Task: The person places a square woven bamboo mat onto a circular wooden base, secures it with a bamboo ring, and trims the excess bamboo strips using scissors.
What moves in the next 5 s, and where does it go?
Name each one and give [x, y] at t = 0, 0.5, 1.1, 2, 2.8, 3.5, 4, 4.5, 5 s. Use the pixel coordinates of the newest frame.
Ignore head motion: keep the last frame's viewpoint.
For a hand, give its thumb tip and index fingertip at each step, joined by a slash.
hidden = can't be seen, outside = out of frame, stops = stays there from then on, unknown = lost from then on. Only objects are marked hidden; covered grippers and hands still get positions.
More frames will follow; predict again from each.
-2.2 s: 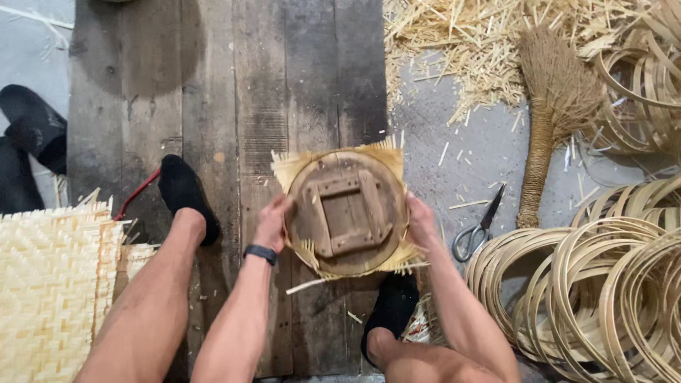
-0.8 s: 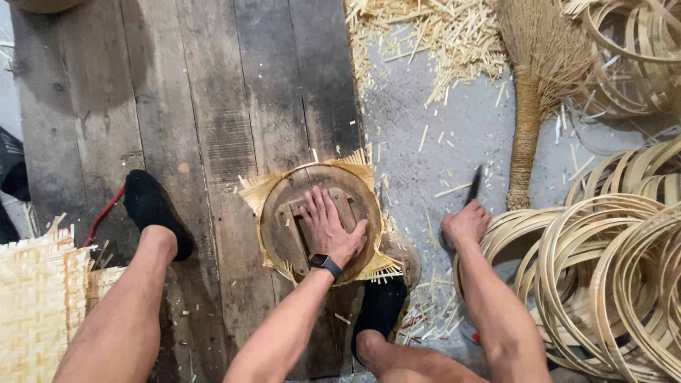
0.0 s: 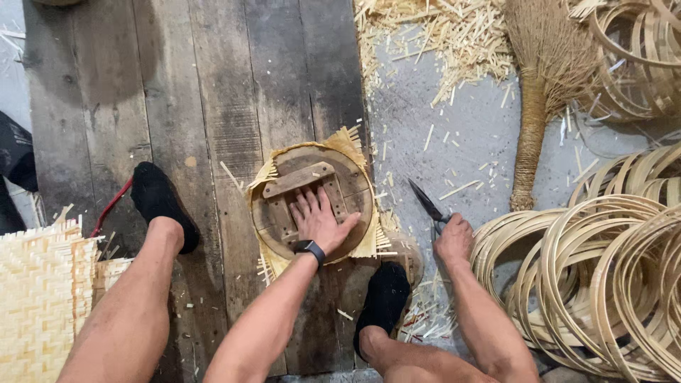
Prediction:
metal scissors: [436, 215] [428, 219] [390, 204] [394, 200] [378, 191] [393, 199] [402, 201] [399, 199] [396, 201]
left hand: [356, 215]/[316, 187] [358, 216]/[318, 184] [358, 219]/[321, 185] [350, 245]/[333, 195] [327, 259]/[335, 209] [361, 230]/[325, 183] [351, 247]/[342, 192] [335, 256]/[345, 202] [355, 227]/[316, 194]
right hand: [445, 235]/[456, 218] [411, 233]/[418, 238] [396, 216]/[411, 213] [400, 205]/[414, 201] [389, 194]/[402, 180] [406, 202]/[415, 201] stops

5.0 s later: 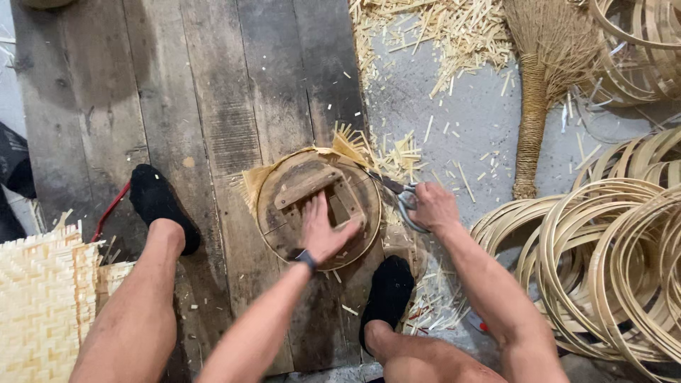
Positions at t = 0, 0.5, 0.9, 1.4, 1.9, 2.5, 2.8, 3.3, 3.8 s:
metal scissors: [399, 194] [399, 196] [398, 194] [404, 203] [400, 195] [398, 197] [390, 194] [396, 197] [381, 180]
left hand: [358, 222]/[318, 190] [365, 233]/[336, 193] [356, 245]/[337, 198] [340, 261]/[341, 208] [344, 235]/[324, 187] [358, 229]/[327, 184] [352, 234]/[330, 185] [342, 247]/[341, 195] [338, 252]/[344, 201]
right hand: [410, 199]/[420, 195] [407, 202]/[420, 197] [401, 199]/[414, 197] [405, 203]/[416, 198] [403, 202]/[415, 197] [400, 201]/[416, 192] [398, 196]/[410, 193] [398, 201]/[415, 196] [397, 194]/[404, 180]

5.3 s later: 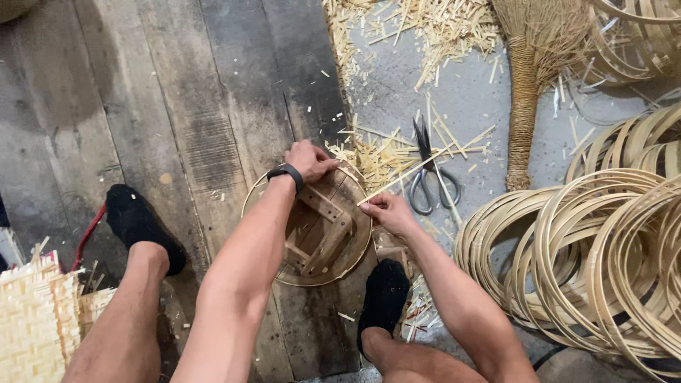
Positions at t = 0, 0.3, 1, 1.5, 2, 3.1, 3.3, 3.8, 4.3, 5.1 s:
round wooden mold with handle: [311, 223] [308, 226] [306, 219] [312, 210] [316, 193] [311, 164] [321, 159] [392, 223] [387, 240] [425, 240]
round woven bamboo tray: [309, 223] [306, 225] [304, 220] [306, 213] [309, 198] [271, 179] [277, 178] [268, 187] [258, 183] [154, 42]
left hand: [337, 162]/[325, 162] [336, 162]/[324, 164] [263, 178]/[255, 180] [254, 214]/[254, 224] [288, 237]/[283, 243] [268, 209]/[258, 207] [284, 215]/[272, 186] [203, 173]/[210, 186] [330, 212]/[327, 191] [213, 110]/[213, 97]
right hand: [359, 204]/[364, 205] [358, 205]/[363, 208] [364, 216]/[366, 214] [367, 218]/[370, 216] [370, 208]/[371, 203] [298, 219]/[309, 187] [310, 207]/[323, 179] [424, 234]/[402, 211] [432, 240]/[410, 227] [503, 234]/[478, 223]

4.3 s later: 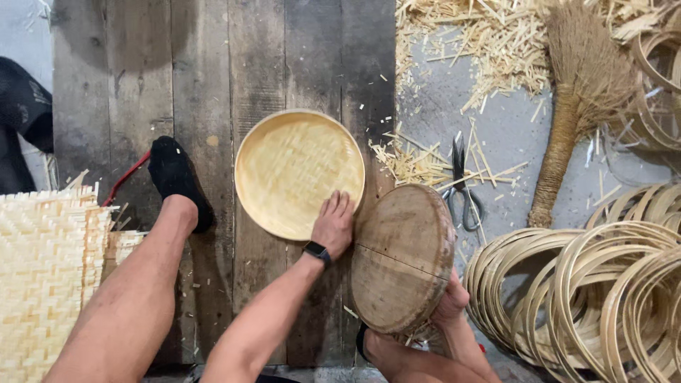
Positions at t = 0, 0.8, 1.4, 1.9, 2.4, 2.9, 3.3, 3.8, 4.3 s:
round wooden mold with handle: [402, 259] [438, 266] [370, 188] [345, 183] [345, 168] [345, 168] hidden hidden hidden
round woven bamboo tray: [299, 174] [239, 25] [230, 19] stops
square woven bamboo mat: [38, 281] [38, 281] [38, 281] [12, 279] outside outside [317, 172] [334, 185] [336, 184]
left hand: [349, 219]/[351, 198] [263, 98]/[266, 86] [124, 247]/[85, 220] [108, 283]/[72, 293] [110, 258]/[63, 258] outside [297, 233]/[315, 212] [278, 184]/[262, 180] [279, 185]/[264, 182]
right hand: [446, 268]/[425, 251] [518, 277]/[493, 262] [409, 219]/[405, 202] [364, 230]/[354, 239] [363, 231]/[353, 239] [370, 226]/[363, 235] [427, 195]/[405, 193] [392, 202]/[397, 195] [338, 221]/[342, 191]

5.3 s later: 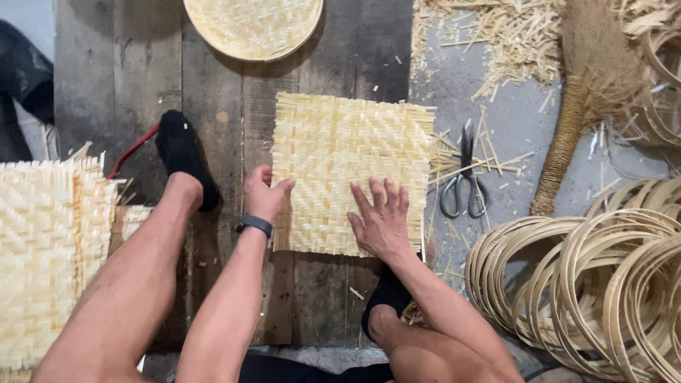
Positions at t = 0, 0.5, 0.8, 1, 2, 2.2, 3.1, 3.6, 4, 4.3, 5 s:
square woven bamboo mat: [352, 176] [331, 180] [323, 175] [324, 172] [351, 175] stops
thin bamboo ring: hidden hidden outside outside [399, 152] [386, 180] [385, 159] [381, 165] [370, 151] [364, 152] [346, 171]
left hand: [291, 181]/[272, 169] [334, 234]/[317, 183] [329, 231]/[313, 183] [329, 229]/[315, 183] [292, 123]/[319, 135] [303, 127]/[319, 143] [295, 125]/[309, 146] [285, 135]/[299, 156] [268, 139]/[282, 138] [285, 152]/[279, 141] [282, 174]/[275, 158]
right hand: [351, 215]/[354, 183] [446, 220]/[461, 204] [674, 346]/outside outside [512, 164]/[489, 147] [487, 166]/[481, 141] [499, 138]/[464, 147] [488, 159]/[463, 164] [460, 165]/[460, 153] [447, 167]/[455, 148] [411, 179]/[418, 169]

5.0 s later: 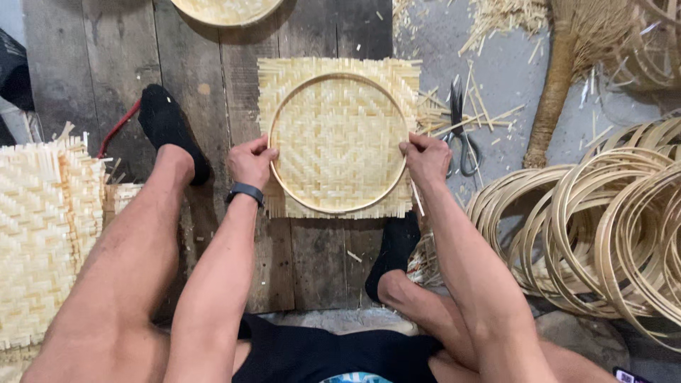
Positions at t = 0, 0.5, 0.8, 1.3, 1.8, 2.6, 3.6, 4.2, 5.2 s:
square woven bamboo mat: [338, 138] [338, 138] [338, 138] [338, 138] [340, 139] [344, 154] [343, 174] [344, 173] [346, 163]
thin bamboo ring: [338, 143] [336, 136] [343, 139] [345, 138] [346, 151] [346, 169] [326, 180] [329, 179] [343, 172]
left hand: [274, 150]/[265, 135] [274, 147]/[266, 139] [283, 149]/[273, 140] [283, 140]/[277, 140] [288, 118]/[275, 99] [339, 98]/[338, 99] [333, 97]/[323, 113] [334, 97]/[324, 110] [287, 120]/[287, 135]
right hand: [404, 145]/[411, 135] [401, 134]/[408, 128] [407, 138]/[414, 131] [411, 137]/[415, 131] [333, 203]/[345, 159] [360, 109]/[358, 98] [385, 129]/[396, 143] [381, 117]/[388, 129] [296, 107]/[330, 118]

